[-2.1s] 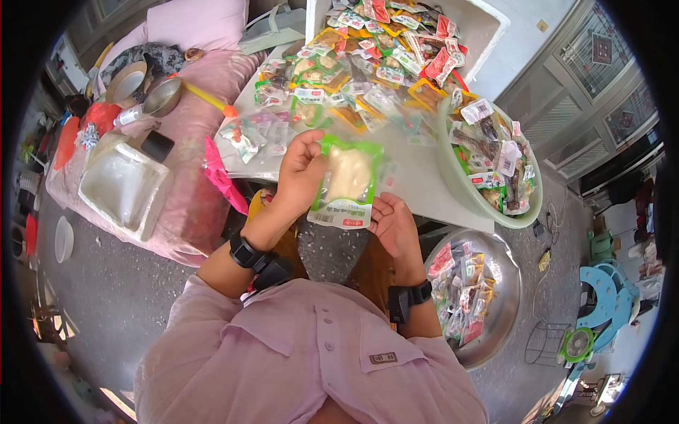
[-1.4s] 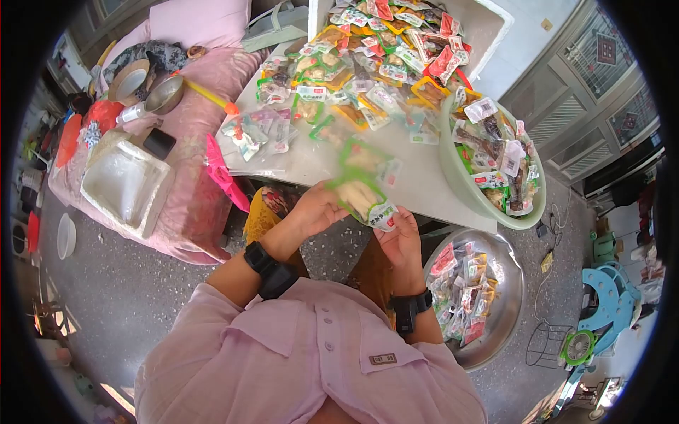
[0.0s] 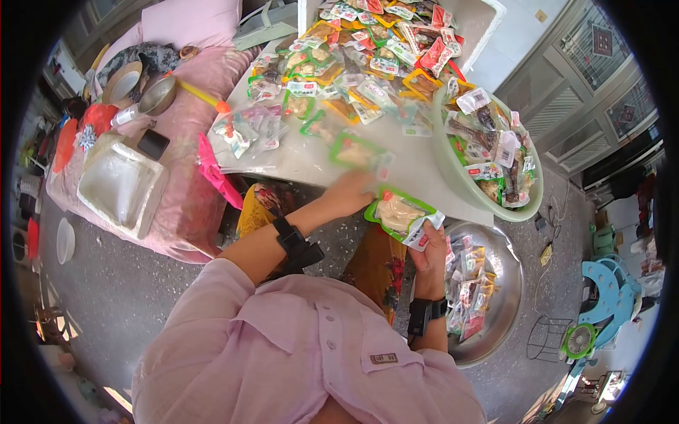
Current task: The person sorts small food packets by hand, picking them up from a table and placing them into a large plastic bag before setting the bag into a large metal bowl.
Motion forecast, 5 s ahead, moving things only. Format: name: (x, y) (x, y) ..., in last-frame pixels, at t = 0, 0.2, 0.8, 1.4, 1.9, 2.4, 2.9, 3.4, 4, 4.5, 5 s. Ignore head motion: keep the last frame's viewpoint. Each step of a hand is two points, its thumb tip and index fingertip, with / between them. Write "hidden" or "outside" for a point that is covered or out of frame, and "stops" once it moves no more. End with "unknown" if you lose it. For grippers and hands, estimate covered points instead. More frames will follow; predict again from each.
green packet with pale food: (403, 217) (417, 200) (406, 184) (361, 175) (356, 171) (351, 161) stops
green packet with pale food and red dot: (299, 102) (299, 102) (299, 102) (299, 102) (299, 102) (301, 99) (341, 96) (372, 204) (381, 218) (418, 206) (411, 197)
left hand: (372, 196)/(373, 181) (376, 194)/(368, 179) (372, 179)/(366, 180) (365, 191)/(362, 190) (351, 153)/(347, 148) (292, 110)/(293, 107) (309, 124)/(313, 118) (335, 210)/(345, 201) (358, 210)/(374, 209) (379, 195)/(372, 187) (371, 189)/(367, 188)
right hand: (427, 221)/(425, 208) (433, 206)/(434, 194) (420, 190)/(419, 182) (383, 183)/(382, 184) (383, 180)/(382, 177) (388, 182)/(386, 178) (403, 180)/(399, 177) (400, 198)/(390, 188) (402, 221)/(397, 206) (435, 222)/(436, 209) (427, 212)/(427, 202)

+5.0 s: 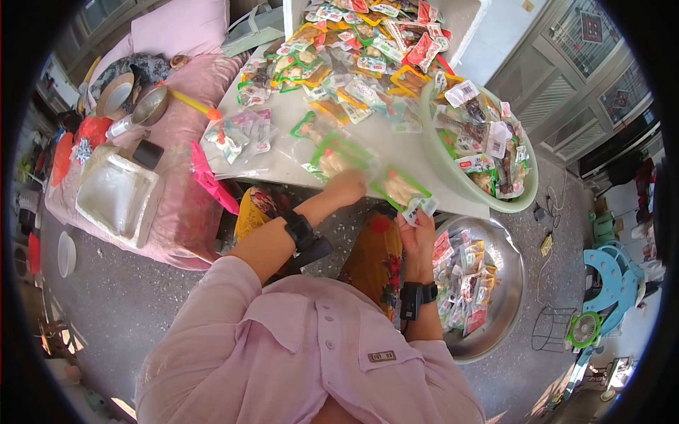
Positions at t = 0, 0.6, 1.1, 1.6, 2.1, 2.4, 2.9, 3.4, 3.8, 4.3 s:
green packet with pale food and red dot: (403, 194) (391, 186) (368, 175) hidden hidden hidden hidden hidden hidden hidden
clear bag with large green packets: (343, 161) (339, 160) (336, 162) (333, 163) (334, 167) (338, 165) (343, 155) (337, 241) (404, 251) (455, 285)
left hand: (363, 187)/(358, 187) (366, 181)/(361, 181) (360, 194)/(358, 192) (355, 204)/(358, 197) (338, 205)/(341, 198) (329, 151)/(328, 148) (313, 109)/(314, 112) (331, 217)/(332, 216) (320, 218)/(321, 217) (304, 229)/(304, 228)
right hand: (420, 208)/(420, 198) (405, 198)/(403, 189) (380, 187)/(377, 187) (367, 179)/(367, 175) (389, 187)/(397, 168) (375, 184)/(378, 157) (393, 139)/(397, 138) (372, 242)/(374, 235) (428, 255)/(428, 253) (470, 282)/(469, 284)

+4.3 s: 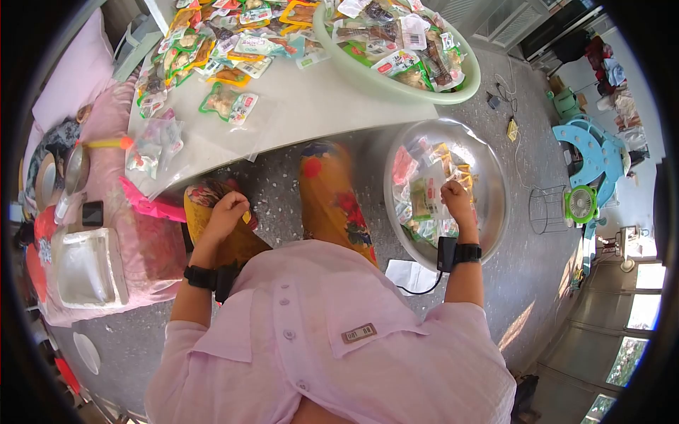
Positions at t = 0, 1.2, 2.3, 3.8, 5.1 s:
clear bag with blue packets: (150, 153) (150, 153) (140, 148) (180, 142) (165, 148)
light blue snack packet: hidden (292, 47) (292, 47) (292, 47) (259, 106)
left hand: (247, 205)/(247, 204) (175, 215)/(175, 214) (149, 167)/(148, 166) (224, 129)/(220, 128) (241, 125)/(222, 106)
right hand: (443, 189)/(443, 192) (317, 157)/(317, 154) (273, 168)/(271, 165) (255, 90)/(256, 88) (262, 102)/(256, 95)

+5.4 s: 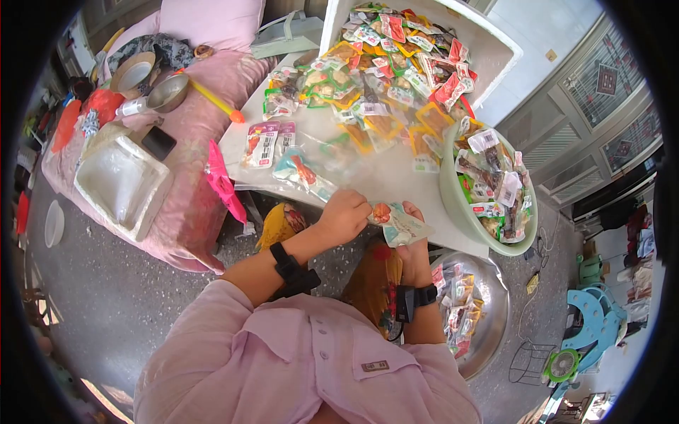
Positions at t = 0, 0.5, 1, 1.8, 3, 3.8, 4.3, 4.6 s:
light blue snack packet: (399, 223) (396, 226) (385, 207) (345, 175) (327, 163) (328, 163) (327, 164) hidden
light blue snack packet: hidden hidden hidden hidden hidden (399, 199) (382, 219) (363, 198)
left hand: (362, 219)/(367, 212) (369, 212)/(374, 201) (353, 183)/(351, 181) (356, 191)/(355, 189) (354, 195)/(354, 192) (354, 191)/(353, 190) (356, 191)/(353, 189) (362, 201)/(359, 199)
right hand: (408, 210)/(402, 203) (413, 244)/(413, 231) (401, 222)/(404, 210) (367, 192)/(366, 187) (386, 142)/(390, 140) (432, 212)/(429, 212) (411, 219)/(409, 220) (390, 202)/(387, 201)

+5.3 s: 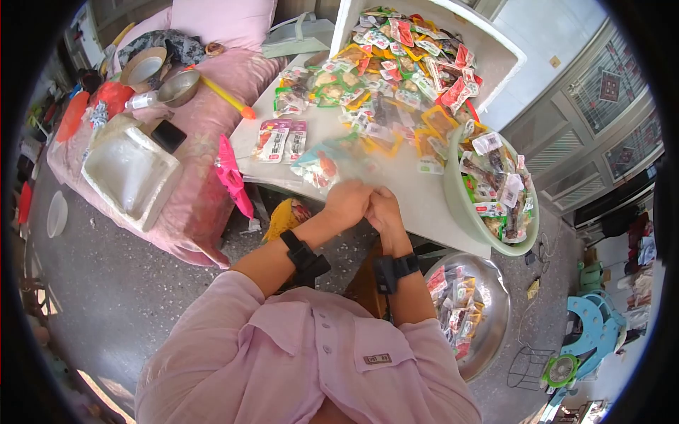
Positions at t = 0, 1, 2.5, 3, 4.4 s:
clear bag with blue packets: (332, 167) (345, 202) (490, 302) hidden hidden
small green packet with white label: hidden (290, 101) (290, 101) (290, 101) (301, 91)
left hand: (366, 196)/(365, 194) (382, 233)/(379, 232) (331, 267)/(329, 265) (328, 253)/(327, 250) (305, 106)/(302, 103)
right hand: (367, 190)/(367, 188) (387, 208)/(381, 207) (494, 312)/(492, 310) (442, 254)/(441, 251) (396, 237)/(397, 234)

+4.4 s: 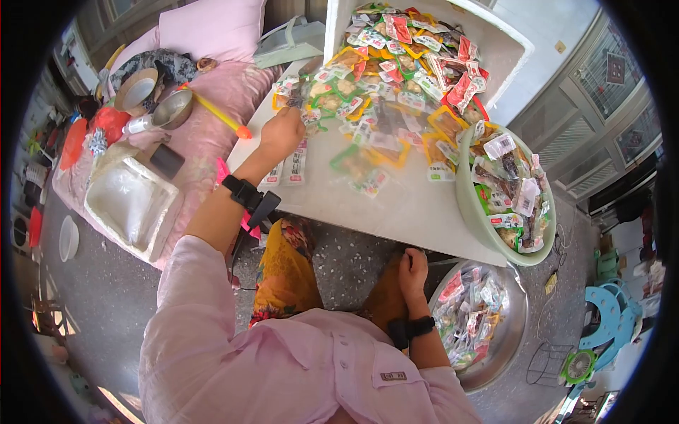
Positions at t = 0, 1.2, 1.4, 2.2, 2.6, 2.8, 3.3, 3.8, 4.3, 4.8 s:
small green packet with white label: (294, 106) (388, 270) (420, 253) (429, 234) (431, 234) (432, 233) (416, 220) (413, 206) (407, 214) hidden
left hand: (299, 124)/(296, 120) (389, 234)/(386, 226) (388, 230)/(382, 218) (388, 222)/(380, 215) (395, 211)/(390, 207) (389, 208)/(385, 208) (389, 201)/(383, 202) (399, 204)/(393, 203) (400, 208)/(392, 207) (407, 218)/(400, 216)
right hand: (407, 255)/(408, 252) (400, 273)/(397, 267) (434, 264)/(431, 257) (438, 249)/(440, 238) (440, 250)/(442, 240) (440, 249)/(442, 238) (425, 235)/(427, 226) (411, 217)/(414, 207) (409, 213)/(409, 204) (396, 214)/(393, 200)

